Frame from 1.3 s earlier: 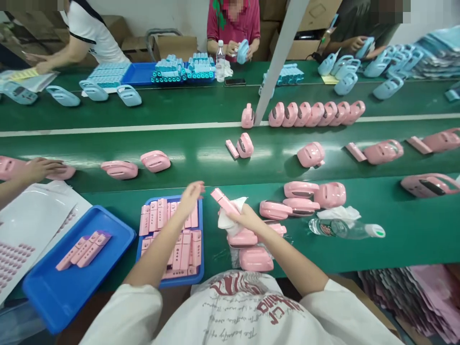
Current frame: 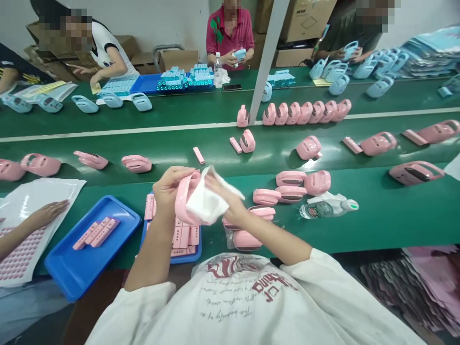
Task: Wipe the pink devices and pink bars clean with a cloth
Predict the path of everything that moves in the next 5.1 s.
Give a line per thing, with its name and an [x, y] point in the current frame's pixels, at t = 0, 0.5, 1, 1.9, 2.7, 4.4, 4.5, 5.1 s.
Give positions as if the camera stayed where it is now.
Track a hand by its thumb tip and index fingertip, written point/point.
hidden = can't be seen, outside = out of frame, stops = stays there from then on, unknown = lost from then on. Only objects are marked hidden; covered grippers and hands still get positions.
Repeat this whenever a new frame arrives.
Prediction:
white cloth: [208, 198] [235, 250] [266, 197] [247, 212] [255, 211] [213, 213] [231, 204] [236, 233]
pink device with handle: [190, 199] [224, 220] [234, 210] [233, 224] [230, 195] [223, 153] stops
pink device with handle: [137, 164] [137, 164] [137, 164] [137, 164] [137, 164] [197, 193] [201, 209] [231, 203]
left hand: [196, 183]/[193, 173] [217, 189]/[216, 177] [228, 226]/[213, 190] [241, 234]/[209, 181] [214, 192]/[226, 193] [199, 180]/[192, 172] [206, 187]/[199, 177] [214, 197]/[210, 183]
right hand: [214, 192]/[207, 180] [243, 209]/[226, 202] [298, 204]/[248, 188] [236, 229]/[227, 221] [238, 214]/[243, 209] [205, 239]/[197, 223] [220, 224]/[205, 214] [241, 203]/[234, 198]

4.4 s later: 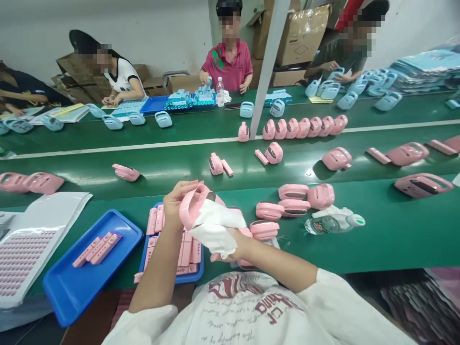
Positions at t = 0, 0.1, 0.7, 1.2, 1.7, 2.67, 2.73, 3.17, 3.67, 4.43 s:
white cloth: [216, 228] [234, 219] [239, 249] [269, 197] [245, 211] [233, 209] [221, 218] [239, 186] [257, 202] [260, 209]
pink device with handle: [200, 208] [205, 227] [235, 220] [240, 238] [229, 231] [229, 215] [231, 197] [220, 202] [201, 181] [185, 164]
left hand: [202, 195]/[196, 187] [209, 202]/[202, 192] [216, 212]/[213, 198] [238, 253]/[219, 203] [237, 242]/[204, 196] [221, 201]/[230, 201] [222, 201]/[232, 202] [214, 201]/[219, 200] unknown
right hand: [207, 256]/[199, 239] [223, 240]/[208, 229] [243, 218]/[237, 212] [266, 210]/[247, 196] [241, 218]/[232, 208] [220, 232]/[219, 218] [214, 244]/[211, 234] [229, 197]/[225, 188] [252, 199]/[252, 198] [258, 205]/[257, 204]

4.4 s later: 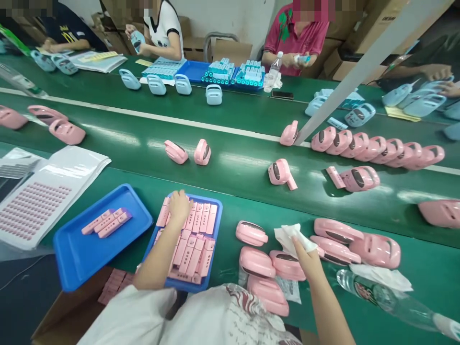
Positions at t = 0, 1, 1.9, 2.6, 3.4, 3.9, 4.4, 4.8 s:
white cloth: [291, 239] [293, 255] [358, 291] [307, 289] [319, 313] [335, 334] [338, 330] [342, 329]
pink bar: hidden [205, 218] [293, 329] [273, 263] [287, 287] [298, 305] [304, 307] [294, 292]
left hand: [191, 198]/[186, 189] [203, 215]/[209, 208] [302, 311]/[308, 303] [273, 255]/[271, 248] [254, 239]/[271, 236] [280, 293]/[304, 301] [299, 342]/[271, 307] [285, 309]/[271, 298]
right hand: [292, 235]/[286, 228] [305, 252]/[292, 237] [371, 292]/[348, 267] [276, 298]/[274, 264] [282, 334]/[297, 330] outside/[303, 341] outside/[300, 344] outside/[306, 327]

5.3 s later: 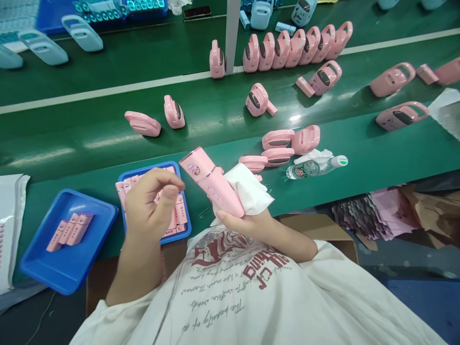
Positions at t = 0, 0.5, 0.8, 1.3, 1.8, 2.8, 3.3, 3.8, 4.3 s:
white cloth: [249, 189] [244, 197] [240, 202] [238, 202] [243, 186] [227, 176] [229, 128] [224, 135] [215, 156]
pink device with handle: [143, 124] [143, 124] [143, 124] [143, 124] [143, 124] [143, 124] [159, 113] [165, 132] hidden
pink bar: [212, 183] [212, 186] [211, 188] [209, 193] [208, 178] [208, 157] [217, 117] stops
left hand: [176, 182]/[183, 188] [192, 177]/[196, 188] [184, 179]/[190, 190] [192, 183]/[188, 192] [185, 171]/[193, 172] [201, 168]/[199, 156] [169, 126]/[166, 109] [165, 134]/[172, 127] [180, 171]/[178, 160]
right hand: [215, 214]/[220, 206] [214, 216]/[218, 213] [212, 221]/[213, 205] [213, 222]/[217, 212] [214, 204]/[212, 200] [223, 163]/[222, 164] [222, 120]/[223, 121] [219, 128]/[217, 126] [206, 168]/[195, 155]

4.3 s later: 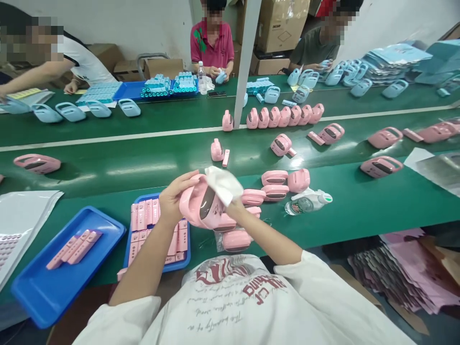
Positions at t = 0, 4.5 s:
white cloth: [224, 184] [246, 194]
pink device with handle: [203, 204] [220, 218]
left hand: [198, 191]/[198, 182] [226, 239]/[196, 198]
right hand: [216, 191]/[208, 183] [252, 199]/[233, 191]

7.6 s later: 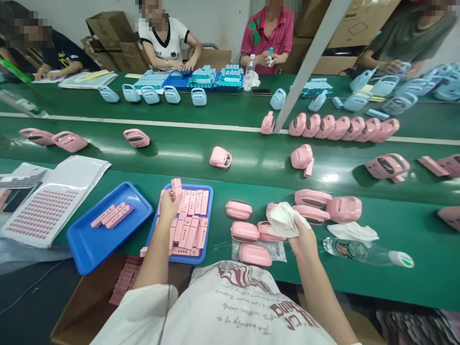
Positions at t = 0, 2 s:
white cloth: [285, 220] [242, 235]
pink bar: [176, 190] [224, 193]
left hand: [183, 194]/[178, 190] [224, 188]/[229, 192]
right hand: [294, 214]/[291, 211] [262, 227]/[257, 215]

